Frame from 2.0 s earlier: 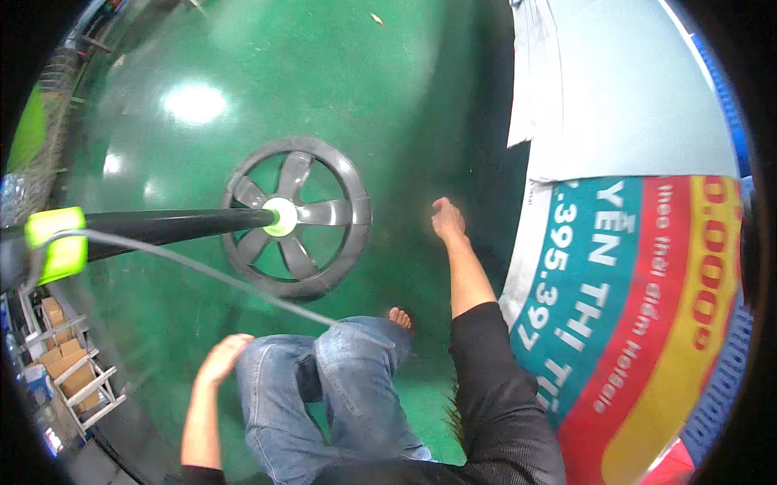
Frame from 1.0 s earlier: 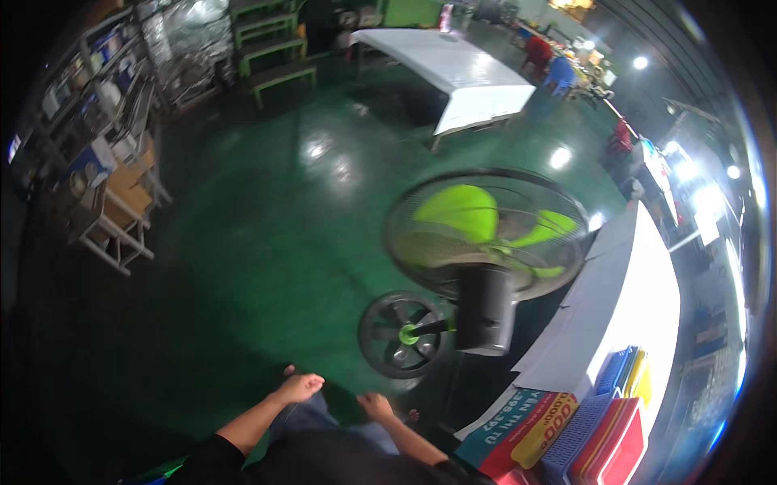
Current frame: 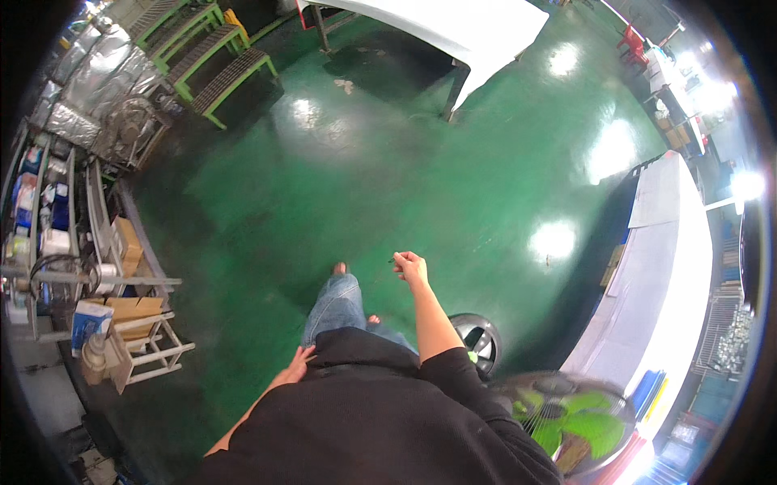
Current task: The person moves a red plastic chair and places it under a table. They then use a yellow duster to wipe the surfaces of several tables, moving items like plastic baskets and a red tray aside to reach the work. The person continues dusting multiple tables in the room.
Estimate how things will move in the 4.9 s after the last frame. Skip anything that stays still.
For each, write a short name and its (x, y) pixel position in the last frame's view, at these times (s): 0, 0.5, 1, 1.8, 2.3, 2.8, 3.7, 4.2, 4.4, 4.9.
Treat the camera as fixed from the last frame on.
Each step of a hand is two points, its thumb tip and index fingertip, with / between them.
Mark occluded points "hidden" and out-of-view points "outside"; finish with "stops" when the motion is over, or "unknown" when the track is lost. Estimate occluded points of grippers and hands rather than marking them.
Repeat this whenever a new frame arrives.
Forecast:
left hand: (309, 358)/(320, 350) (394, 116)/(399, 129) (466, 84)/(460, 94) (543, 51)/(539, 55) (616, 35)/(617, 42) (625, 33)/(626, 39) (632, 28)/(632, 30) (613, 7)/(612, 8) (624, 10)/(624, 12) (612, 4)/(611, 5)
right hand: (396, 254)/(396, 259) (495, 235)/(494, 241) (569, 104)/(567, 109) (616, 131)/(616, 130) (625, 57)/(624, 59) (640, 81)/(640, 82) (635, 30)/(634, 32) (620, 25)/(618, 27) (620, 24)/(619, 25) (623, 13)/(622, 14)

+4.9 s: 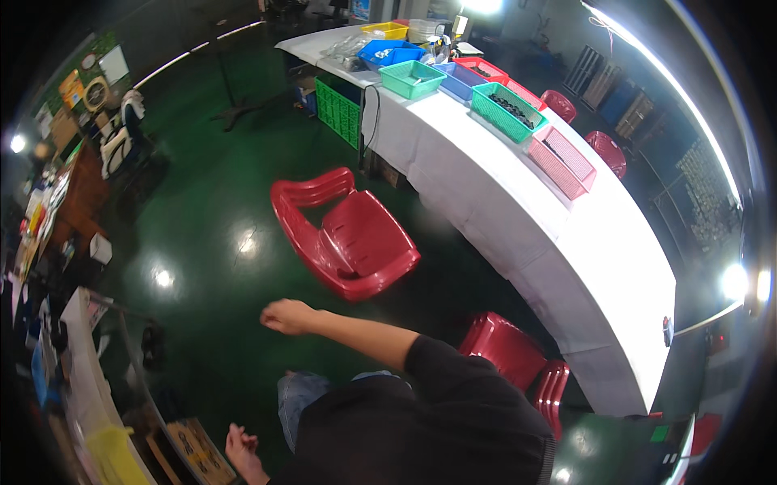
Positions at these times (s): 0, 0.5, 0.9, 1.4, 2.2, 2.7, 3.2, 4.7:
small dark screw: hidden hidden (361, 105) (462, 137) hidden hidden hidden hidden
left hand: (230, 425)/(240, 430) (197, 155)/(200, 160) (356, 105)/(361, 110) (457, 134)/(457, 137) (423, 149)/(411, 150) (248, 194)/(253, 180) (221, 377)/(229, 370) outside
right hand: (270, 326)/(268, 324) (270, 229)/(267, 203) (284, 206)/(287, 211) (294, 234)/(283, 246) (274, 173)/(274, 181) (188, 233)/(188, 240) (230, 363)/(235, 368) outside

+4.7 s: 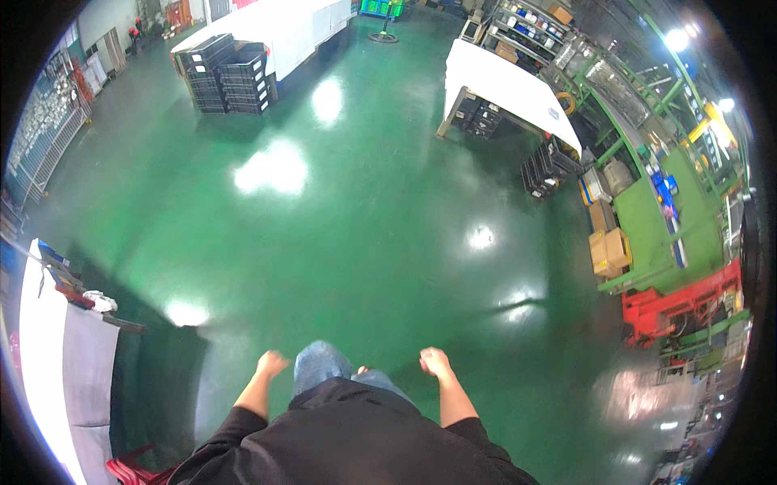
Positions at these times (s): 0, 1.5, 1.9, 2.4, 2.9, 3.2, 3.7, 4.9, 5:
left hand: (285, 367)/(279, 366) (324, 53)/(319, 56) (333, 40)/(330, 42) (321, 23)/(319, 24) outside outside outside outside outside
right hand: (420, 358)/(421, 361) (392, 69)/(391, 70) (391, 48)/(390, 49) (360, 12)/(359, 13) outside outside outside outside outside

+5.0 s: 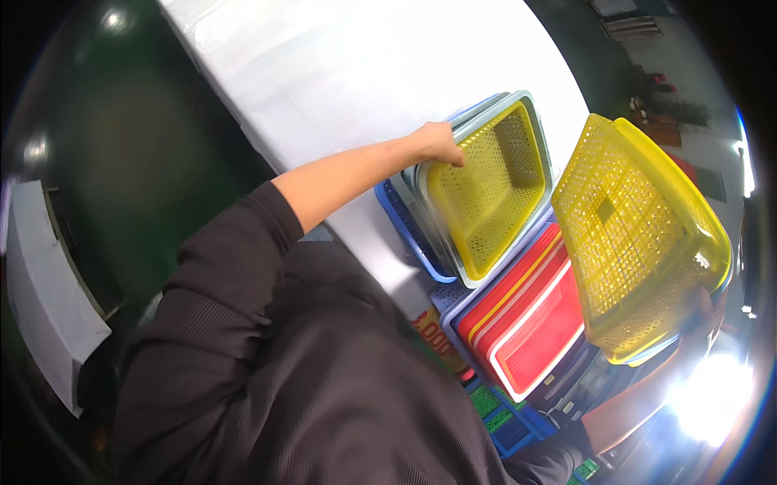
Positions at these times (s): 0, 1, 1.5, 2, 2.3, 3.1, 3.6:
nested yellow and light blue baskets: (640, 236) (515, 182) (503, 164) hidden hidden hidden hidden
yellow basket nested in grey-blue basket: (486, 188) (260, 67) (178, 130) (101, 201) (99, 202) (110, 226) (128, 128)
left hand: (458, 166)/(446, 146) (167, 127)/(171, 118) (168, 207)/(168, 202) (122, 233)/(122, 235) (114, 235)/(109, 244) (297, 209)/(298, 210) (169, 132)/(166, 133)
right hand: (707, 286)/(713, 268) (480, 196)/(494, 171) (451, 163)/(474, 148) (154, 116)/(165, 122) (131, 137)/(136, 138) (130, 199)/(136, 196) (176, 84)/(191, 85)

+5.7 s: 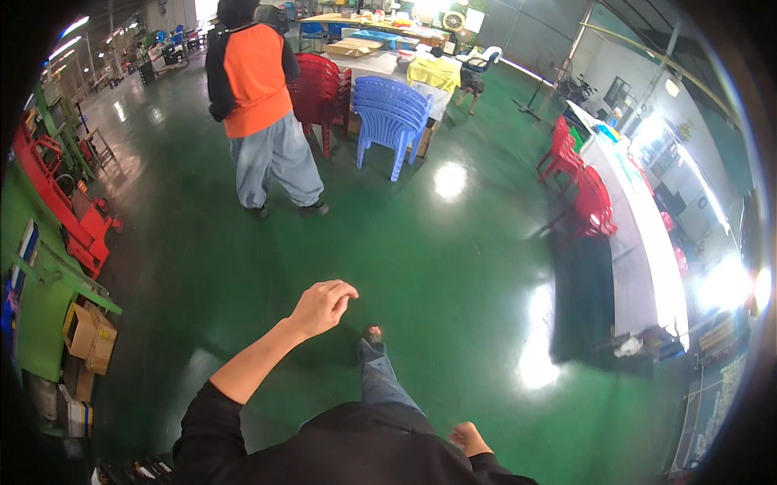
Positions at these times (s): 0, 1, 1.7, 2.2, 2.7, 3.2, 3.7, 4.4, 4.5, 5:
stack of red plastic armchairs: (318, 78) (318, 78) (315, 99) (309, 98) (314, 88) (316, 80) (312, 89) (320, 78) (328, 65) (328, 14)
left hand: (345, 299)/(350, 297) (287, 91)/(288, 94) (287, 90)/(292, 85) (280, 98)/(287, 93) (280, 97)/(289, 91) (278, 67)/(285, 68) (276, 73)/(283, 73) (280, 57)/(287, 57) (279, 47)/(284, 47) outside
right hand: (452, 429)/(449, 435) (337, 134)/(336, 137) (306, 80)/(305, 83) (305, 78)/(303, 81) (306, 64)/(308, 67) (306, 53)/(312, 54) (335, 76)/(336, 79) (361, 66)/(359, 67) (362, 54)/(360, 56) outside/(341, 1)

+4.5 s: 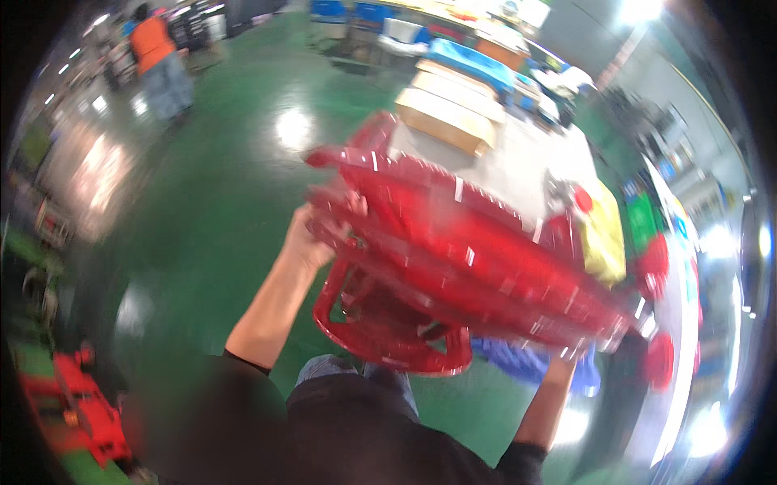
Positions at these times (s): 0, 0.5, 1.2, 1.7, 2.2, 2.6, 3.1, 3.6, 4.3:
stack of red plastic armchairs: (474, 249) (650, 457) hidden hidden hidden hidden hidden hidden hidden
left hand: (323, 195)/(343, 191) outside outside unknown

